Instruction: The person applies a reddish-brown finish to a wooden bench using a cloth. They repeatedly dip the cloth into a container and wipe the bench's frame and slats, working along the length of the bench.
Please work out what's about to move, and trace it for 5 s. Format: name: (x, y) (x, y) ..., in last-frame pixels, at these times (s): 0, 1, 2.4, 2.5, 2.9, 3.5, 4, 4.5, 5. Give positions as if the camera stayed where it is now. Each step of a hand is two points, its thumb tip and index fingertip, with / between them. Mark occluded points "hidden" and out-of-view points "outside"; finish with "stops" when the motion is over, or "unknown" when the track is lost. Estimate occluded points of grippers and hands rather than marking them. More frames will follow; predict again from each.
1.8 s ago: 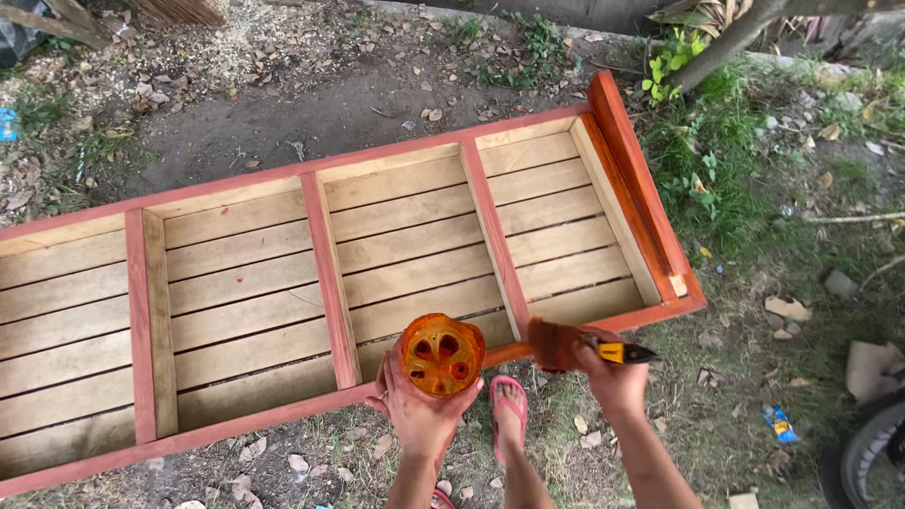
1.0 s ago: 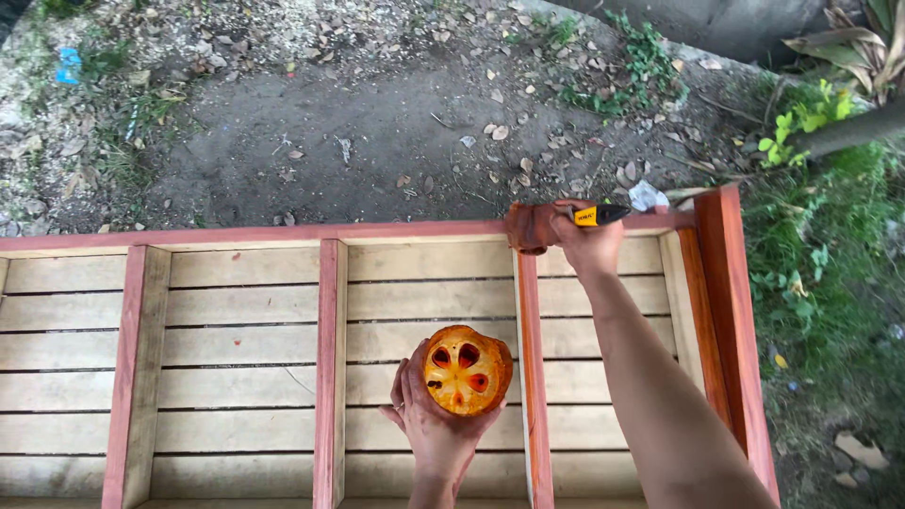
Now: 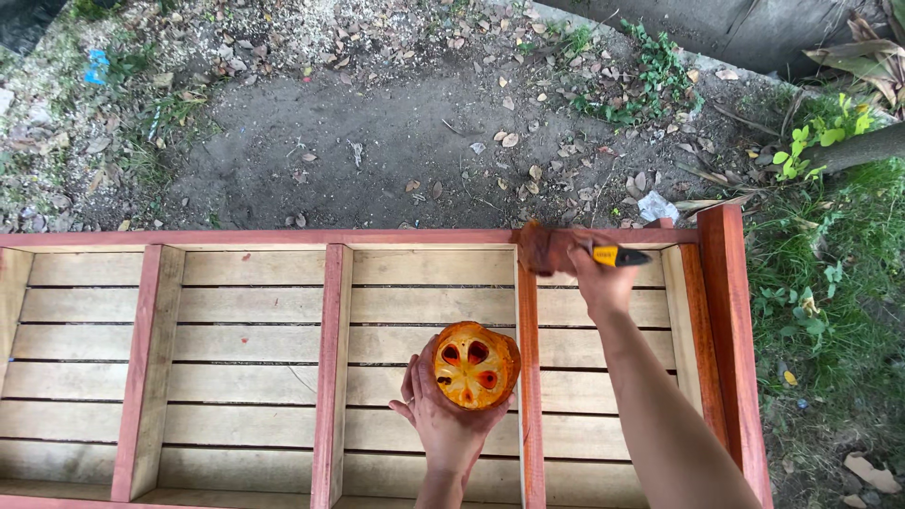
cut plastic bottle cup of varnish: (474, 366) outside outside outside outside outside outside outside outside
stained cloth with yellow-handled brush: (557, 250) outside outside outside (367, 503) outside (194, 505) outside (278, 490)
left hand: (508, 395)/(438, 340) outside outside outside outside outside outside outside outside
right hand: (572, 248)/(578, 236) outside outside outside/(508, 508) (378, 499)/(403, 485) outside (194, 503)/(200, 486) outside/(363, 498) (285, 489)/(290, 467)

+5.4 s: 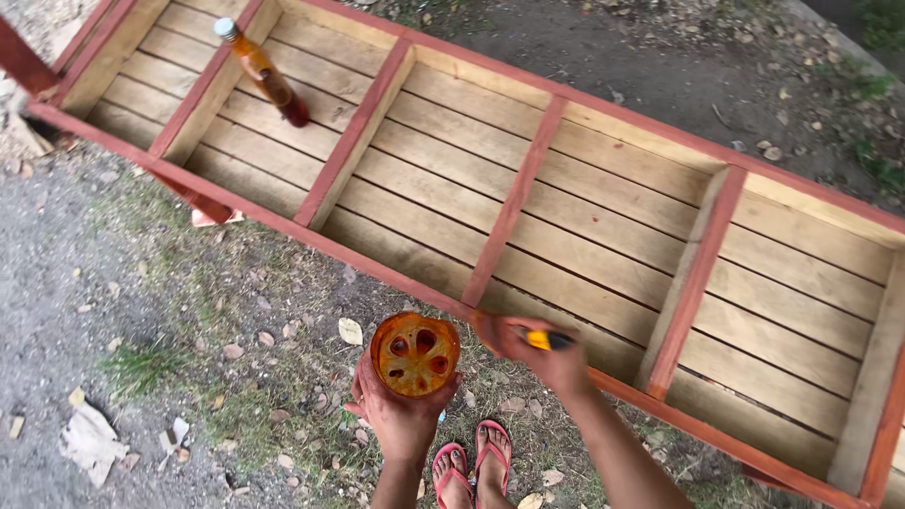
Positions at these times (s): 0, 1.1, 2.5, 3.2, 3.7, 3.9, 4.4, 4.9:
cut plastic bottle cup of varnish: (416, 355) (355, 330) (205, 266) (160, 214) (137, 207) (128, 200) (75, 179) (13, 159)
stained cloth with yellow-handled brush: (509, 335) (359, 238) (322, 199) (320, 199) (158, 133) (281, 177) (104, 110) (150, 127)
left hand: (456, 380)/(382, 341) (392, 345)/(306, 320) (240, 281)/(154, 259) (201, 221)/(113, 216) (178, 207)/(86, 214) (174, 202)/(77, 207) (117, 181)/(25, 186) (56, 163)/outside
right hand: (514, 339)/(515, 323) (347, 226)/(344, 215) (323, 191)/(318, 179) (324, 188)/(320, 177) (155, 126)/(153, 116) (285, 168)/(280, 159) (102, 106)/(96, 99) (151, 122)/(147, 113)

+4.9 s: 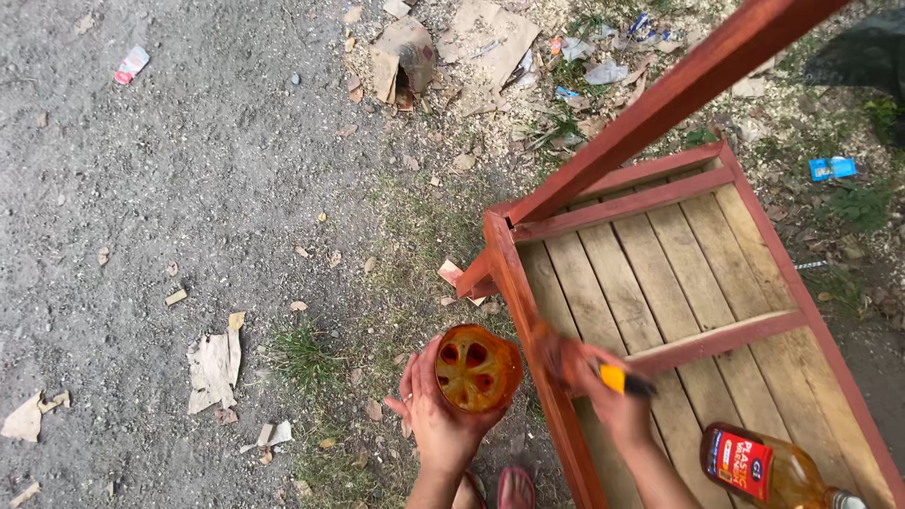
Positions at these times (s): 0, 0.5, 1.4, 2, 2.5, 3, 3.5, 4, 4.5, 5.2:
cut plastic bottle cup of varnish: (477, 368) (478, 343) (466, 293) (404, 220) (413, 219) (415, 225) (412, 220) (424, 233) (467, 303) outside
stained cloth with yellow-handled brush: (573, 363) (515, 243) (555, 335) (489, 250) (474, 253) (488, 293) (478, 277) (485, 283) (535, 416) outside
left hand: (505, 402)/(436, 340) (505, 376)/(436, 312) (494, 323)/(430, 264) (425, 260)/(384, 188) (427, 265)/(395, 185) (425, 274)/(392, 189) (422, 270)/(396, 185) (429, 285)/(407, 193) (461, 353)/(469, 252) outside/(519, 472)
right hand: (580, 365)/(581, 345) (519, 235)/(524, 223) (563, 326)/(571, 318) (491, 281)/(485, 247) (468, 292)/(463, 251) (474, 341)/(477, 311) (468, 305)/(469, 267) (473, 316)/(475, 275) (509, 441)/(521, 408) outside

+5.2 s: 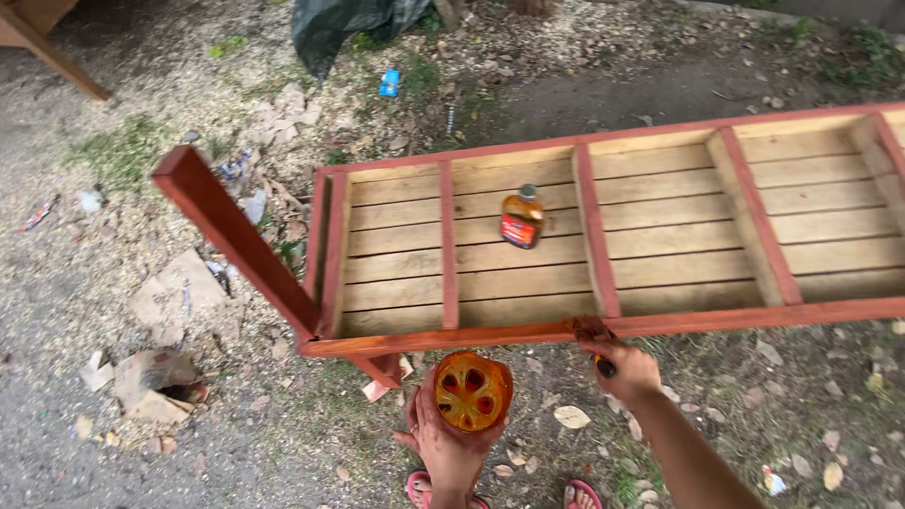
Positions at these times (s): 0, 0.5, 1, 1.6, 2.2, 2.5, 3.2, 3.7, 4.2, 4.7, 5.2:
cut plastic bottle cup of varnish: (471, 392) (619, 392) (649, 339) (735, 314) outside outside outside outside outside outside outside
stained cloth with yellow-handled brush: (594, 341) (767, 359) (672, 347) (785, 356) (890, 357) outside outside outside outside outside outside
left hand: (502, 422)/(432, 370) (649, 428)/(579, 356) (676, 382)/(623, 308) (745, 355)/(720, 278) outside/(894, 259) outside outside outside outside outside outside
right hand: (589, 365)/(577, 338) (753, 371)/(746, 347) (656, 378)/(651, 338) (791, 390)/(771, 349) (886, 381)/(868, 361) outside outside outside outside outside outside

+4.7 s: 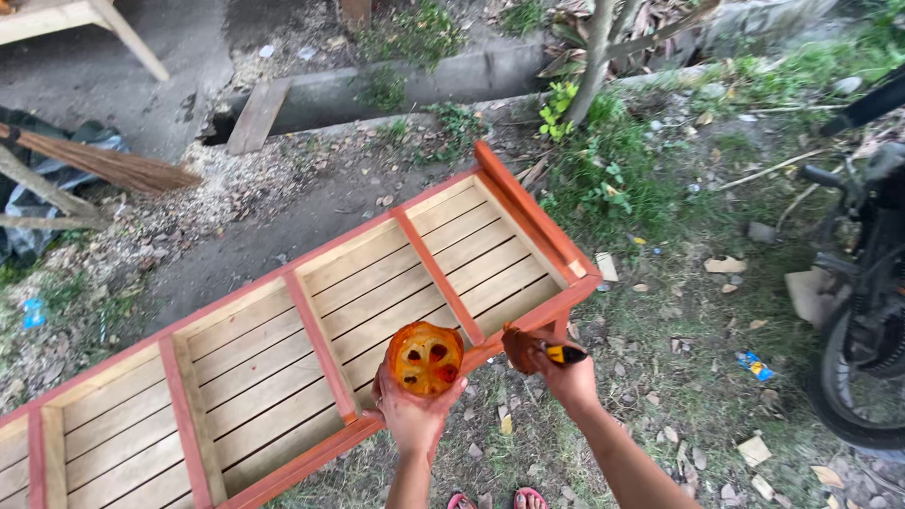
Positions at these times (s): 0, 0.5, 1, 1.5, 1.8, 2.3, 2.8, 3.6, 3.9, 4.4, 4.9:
cut plastic bottle cup of varnish: (426, 359) (389, 394) (393, 379) (440, 356) (467, 335) (527, 314) (502, 311) (435, 306) (415, 302) (394, 293) (391, 284)
stained cloth with yellow-handled brush: (532, 351) (454, 380) (510, 351) (546, 334) (522, 337) (593, 296) (561, 296) (506, 273) (462, 288) (445, 279) (426, 289)
left hand: (463, 380)/(400, 351) (422, 415)/(358, 384) (426, 397)/(367, 365) (474, 372)/(407, 347) (502, 351)/(444, 327) (561, 335)/(497, 299) (538, 332)/(470, 300) (471, 333)/(400, 283) (443, 332)/(384, 275) (432, 321)/(364, 268) (419, 306)/(366, 254)
right hand: (532, 353)/(534, 342) (454, 378)/(453, 370) (517, 344)/(520, 332) (539, 340)/(538, 336) (518, 342)/(518, 332) (591, 309)/(583, 298) (564, 301)/(560, 290) (524, 274)/(519, 246) (479, 298)/(468, 263) (452, 268)/(456, 252) (424, 302)/(416, 275)

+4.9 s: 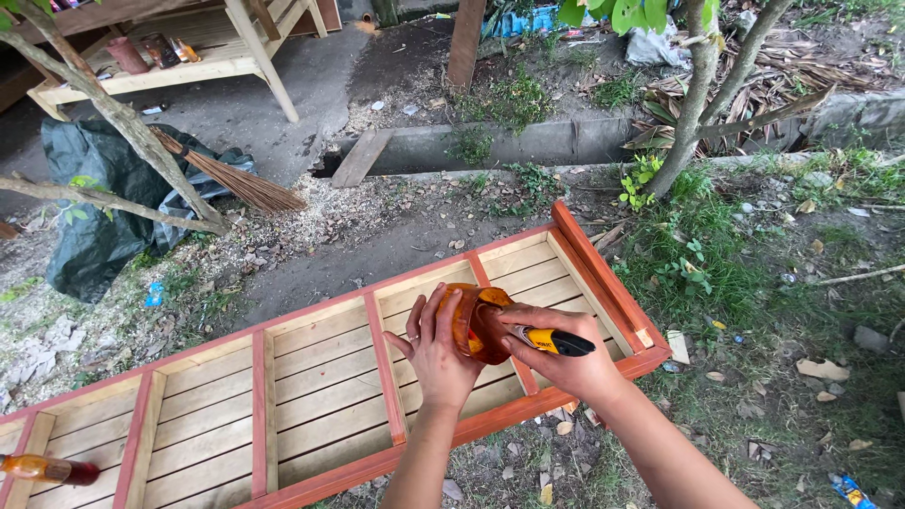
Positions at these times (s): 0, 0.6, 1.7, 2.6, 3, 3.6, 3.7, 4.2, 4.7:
cut plastic bottle cup of varnish: (472, 322) (466, 314) (479, 335) (465, 379) (463, 377) (462, 366) (461, 359) (448, 334) (445, 312)
stained cloth with yellow-handled brush: (509, 331) (501, 338) (538, 330) (534, 374) (520, 349) (491, 304) (484, 287) (506, 311) (519, 318)
left hand: (493, 348)/(456, 292) (470, 327)/(461, 293) (511, 376)/(466, 314) (490, 395)/(437, 369) (491, 390)/(435, 369) (489, 380)/(435, 357) (487, 372)/(434, 351) (470, 346)/(421, 326) (465, 323)/(422, 305)
right hand: (506, 342)/(502, 316) (494, 355)/(486, 331) (554, 335)/(562, 310) (538, 380)/(530, 368) (526, 353)/(518, 342) (495, 304)/(490, 297) (490, 288)/(485, 281) (515, 311)/(511, 303) (524, 320)/(523, 314)

